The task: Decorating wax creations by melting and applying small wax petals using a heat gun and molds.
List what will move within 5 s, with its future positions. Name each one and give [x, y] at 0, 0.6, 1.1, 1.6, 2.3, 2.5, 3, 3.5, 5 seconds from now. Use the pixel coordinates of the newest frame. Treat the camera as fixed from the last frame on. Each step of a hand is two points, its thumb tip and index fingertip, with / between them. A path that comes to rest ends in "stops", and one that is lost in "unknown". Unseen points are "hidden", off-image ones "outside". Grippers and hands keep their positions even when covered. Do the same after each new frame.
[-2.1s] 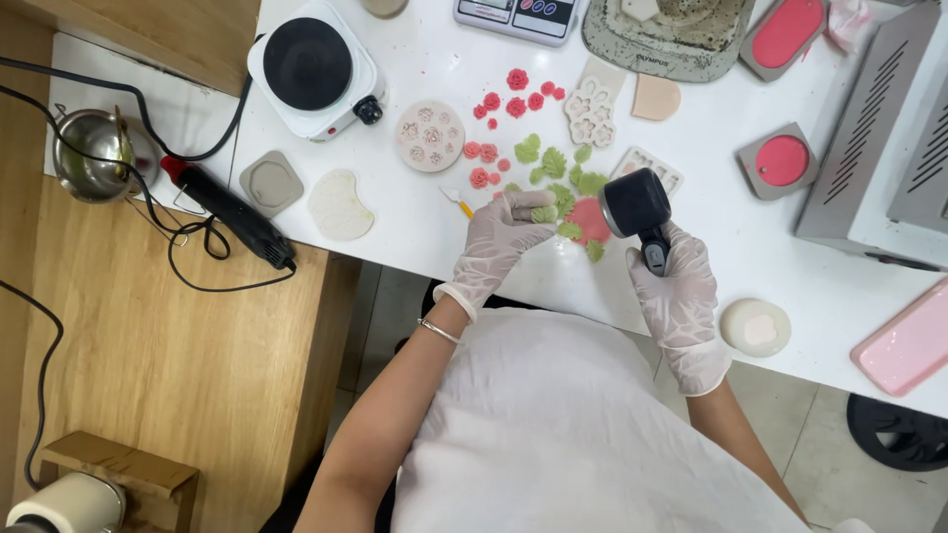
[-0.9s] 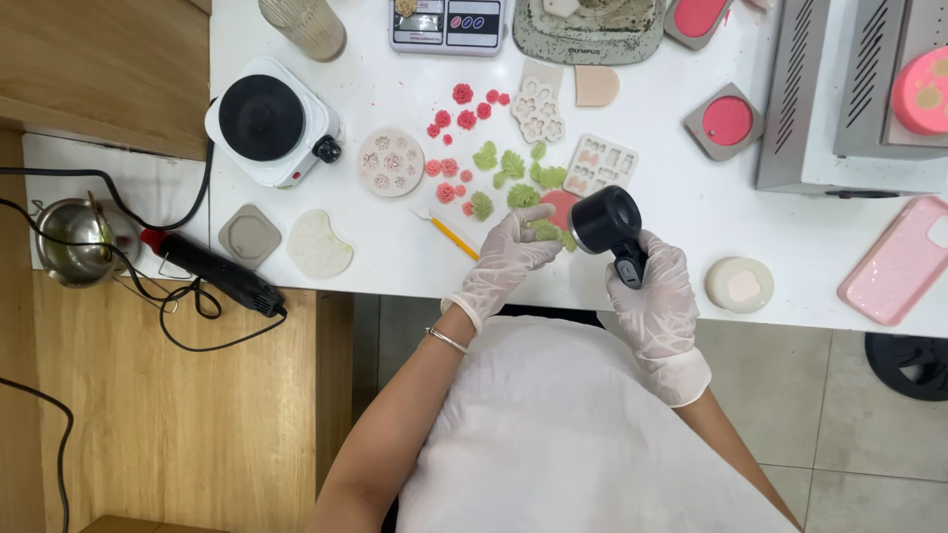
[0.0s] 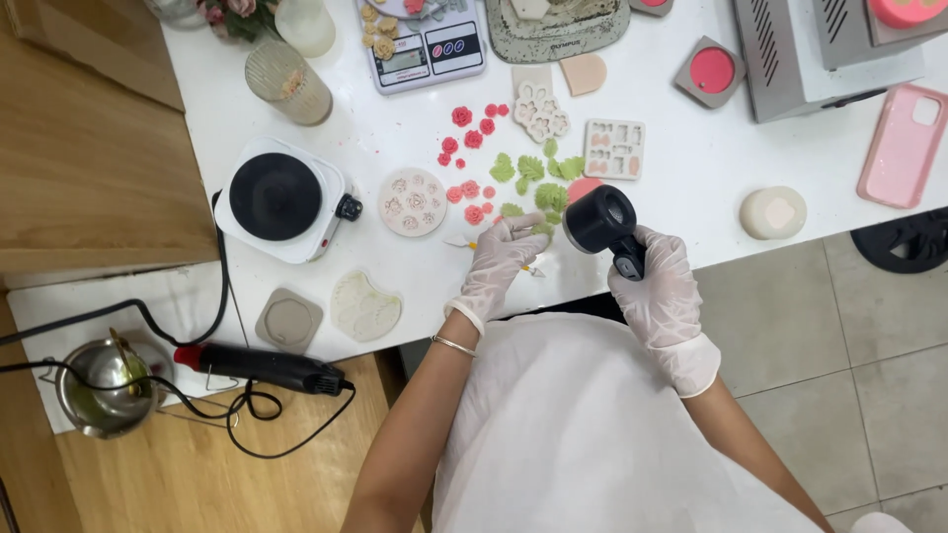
black handheld magnifier: [606, 227] [605, 214] [614, 213] [627, 206] [617, 210] [632, 200] [620, 205] [629, 200] [608, 219]
left hand: [544, 239]/[538, 220] [549, 233]/[540, 211] [556, 235]/[540, 207] [557, 237]/[539, 205] [567, 231]/[548, 203] [566, 228]/[553, 204] [575, 242]/[555, 202] [573, 245]/[554, 202] [560, 253]/[539, 217]
right hand: [618, 265]/[626, 234] [619, 252]/[631, 215] [636, 253]/[646, 209] [644, 247]/[654, 203] [643, 247]/[651, 204] [651, 241]/[661, 198] [647, 241]/[654, 198] [650, 239]/[655, 196] [636, 254]/[639, 210]

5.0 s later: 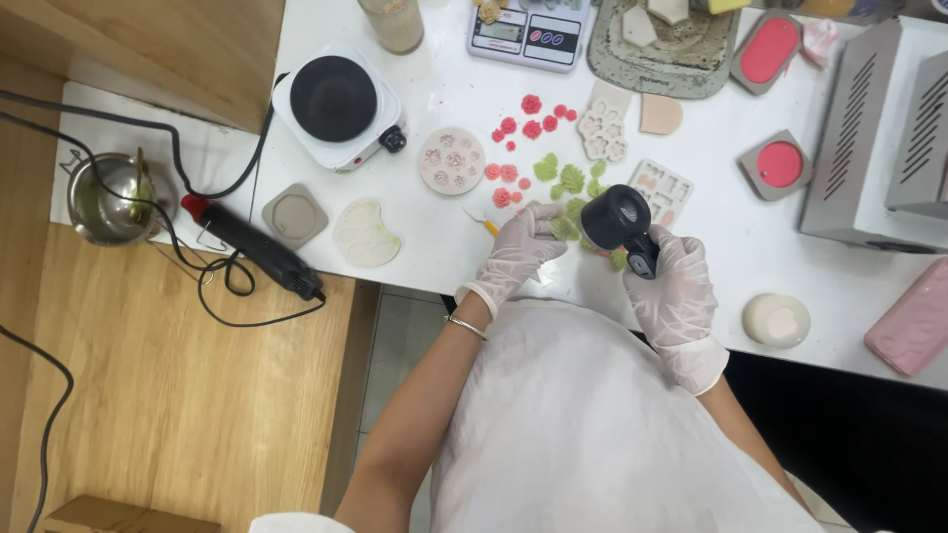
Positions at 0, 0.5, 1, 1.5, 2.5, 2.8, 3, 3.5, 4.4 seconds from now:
black handheld magnifier: [621, 225] [618, 213] [608, 219] [608, 221] [598, 207] [619, 211] [624, 215] [629, 216] [659, 231]
green wax leaf: [563, 228] [536, 229] [580, 224] stops
steel melting pot with spoon: [114, 198] [114, 198] [114, 198] [114, 198] [46, 298] [113, 202] [156, 184] [178, 214] [333, 82]
left hand: [563, 246]/[559, 208] [536, 224]/[545, 213] [536, 206]/[534, 186] [221, 248]/[179, 268] [155, 346]/[202, 337] [215, 294]/[266, 297] [252, 264]/[296, 269] [270, 279]/[309, 275] [358, 156]/[391, 171]
right hand: [633, 267]/[652, 228] [618, 255]/[644, 225] [609, 257]/[633, 230] [602, 258]/[622, 244] [595, 256]/[615, 236] [611, 252]/[637, 233] [615, 256]/[642, 237] [623, 258]/[649, 238] [647, 272]/[672, 251]

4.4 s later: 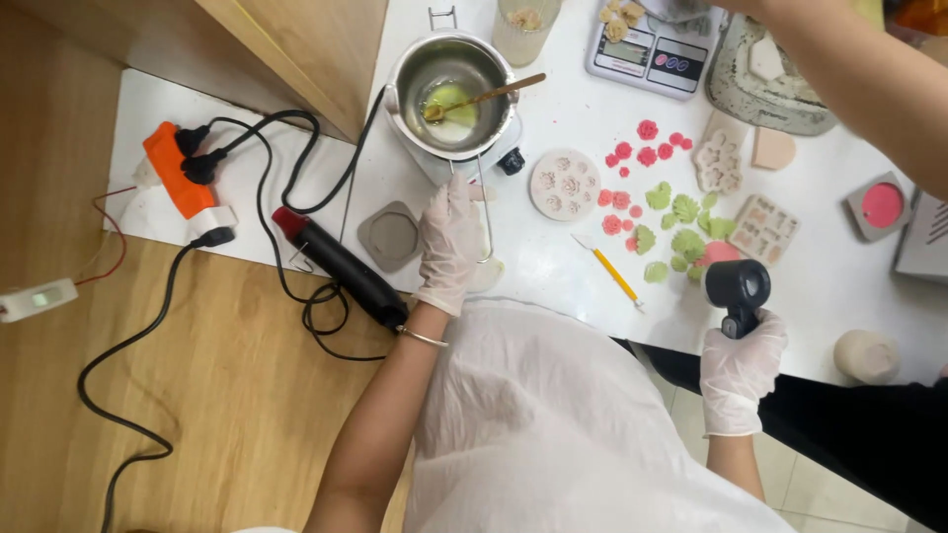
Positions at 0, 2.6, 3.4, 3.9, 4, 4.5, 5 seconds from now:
black handheld magnifier: [738, 292] [729, 273] [727, 301] [728, 295] [736, 297] [744, 305] [754, 327]
orange power strip: [184, 176] [56, 47] hidden hidden hidden hidden hidden
left hand: [457, 177]/[484, 196] [112, 50]/outside [351, 181]/[296, 147] [528, 255]/[518, 216] [573, 270]/[584, 239] [648, 309]/[634, 288] [659, 295]/[658, 278]
right hand: [719, 331]/[748, 314] [727, 313]/[746, 299] [708, 335]/[741, 323] [711, 333]/[743, 317] [715, 334]/[746, 315] [726, 339]/[752, 315] [745, 365]/[757, 335]

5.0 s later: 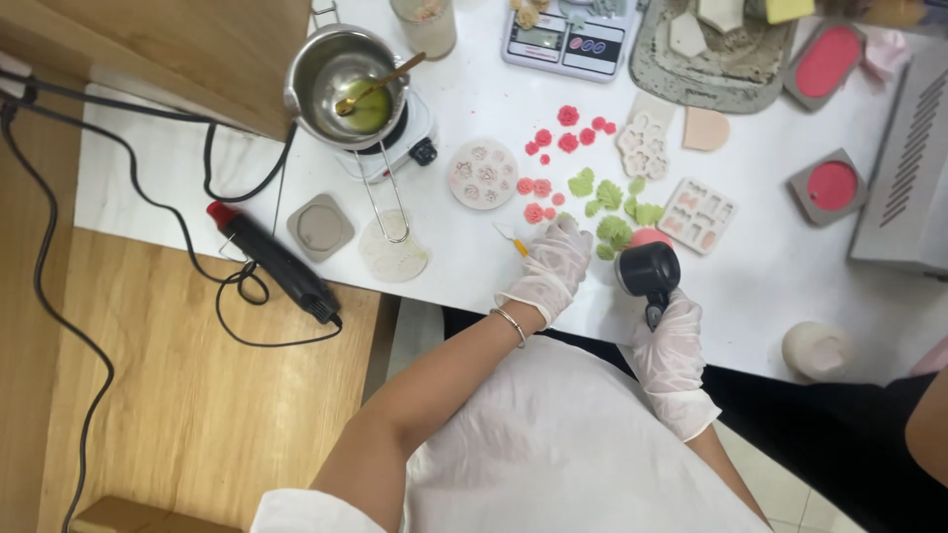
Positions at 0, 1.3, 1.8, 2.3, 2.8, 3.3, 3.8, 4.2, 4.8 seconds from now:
black handheld magnifier: [650, 277] [649, 285] [631, 284] [565, 267] [671, 274] [677, 241] [667, 219] stops
green wax leaf: [566, 222] [593, 267] [577, 277] [476, 256] [420, 254] [372, 198] [308, 119] [283, 62] [267, 39]
yellow craft knife: [520, 247] [520, 247] [520, 247] [520, 247] [520, 247] [520, 247] [504, 228] [372, 89] [298, 63]
left hand: [577, 254]/[576, 238] [596, 265]/[592, 268] [582, 279]/[574, 283] [477, 260]/[473, 266] [414, 261]/[419, 267] [365, 205]/[375, 203] [299, 124]/[308, 119] [259, 60]/[277, 63] [242, 40]/[265, 42]
right hand: [648, 318]/[660, 286] [651, 324]/[667, 289] [625, 322]/[648, 292] [555, 301]/[582, 281] [640, 289]/[660, 291] [649, 247]/[679, 250] [501, 232]/[517, 227] [366, 102]/[355, 64] [300, 71]/[286, 45]

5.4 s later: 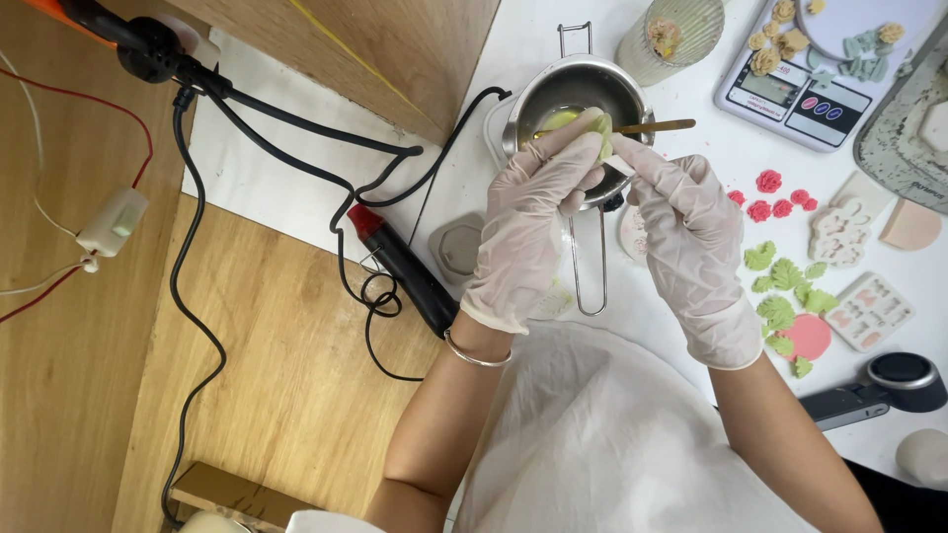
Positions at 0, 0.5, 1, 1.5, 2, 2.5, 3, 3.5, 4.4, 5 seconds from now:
green wax leaf: [600, 133] [592, 131] [582, 128] [589, 134] [561, 135] [560, 142] [564, 148] [608, 151] [621, 154] [603, 145]
yellow craft knife: [625, 169] [622, 164] [615, 161] [627, 159] [636, 186] [657, 207] [667, 210] [635, 187] hidden hidden
left hand: [589, 147]/[593, 121] [584, 146]/[584, 119] [573, 142]/[573, 115] [583, 150]/[581, 117] [565, 151]/[556, 108] [562, 161]/[557, 123] [562, 158]/[561, 124] [603, 167]/[605, 120] [615, 174]/[623, 130] [598, 165]/[599, 125]
right hand: [636, 188]/[626, 143] [630, 186]/[621, 142] [628, 190]/[615, 141] [632, 181]/[624, 134] [641, 193]/[649, 193] [666, 211]/[655, 192] [645, 193]/[632, 180] [637, 193]/[628, 160] [639, 188]/[630, 164] [631, 167]/[610, 152]

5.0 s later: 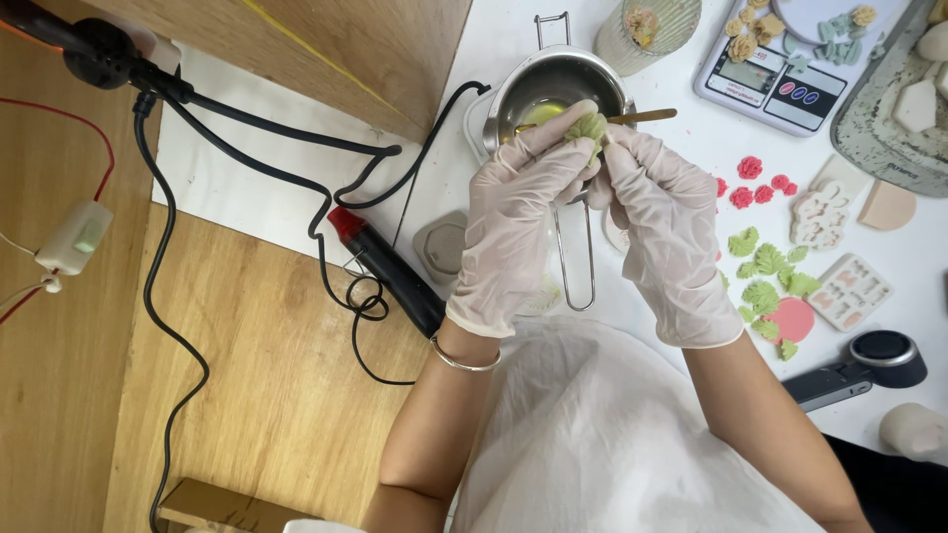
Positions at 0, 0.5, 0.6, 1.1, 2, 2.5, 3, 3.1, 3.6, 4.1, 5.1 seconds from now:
green wax leaf: [588, 130] [584, 136] [581, 134] [586, 146] [582, 144] [579, 145] [582, 160] [577, 173] [576, 154] [569, 152] [590, 157]
left hand: [584, 151]/[583, 110] [577, 159]/[579, 111] [572, 159]/[574, 109] [581, 170]/[586, 116] [577, 169]/[587, 118] [572, 170]/[581, 114] [570, 180]/[586, 125] [568, 191]/[587, 139] [567, 183]/[581, 126] [555, 165]/[573, 115] [576, 171]/[593, 125]
right hand: [617, 152]/[595, 138] [613, 162]/[593, 149] [615, 163]/[595, 149] [621, 169]/[606, 158] [617, 163]/[594, 157] [617, 162]/[594, 157] [616, 177]/[600, 167] [615, 185]/[603, 168] [613, 166]/[588, 163] [604, 170]/[587, 157] [612, 171]/[598, 159]

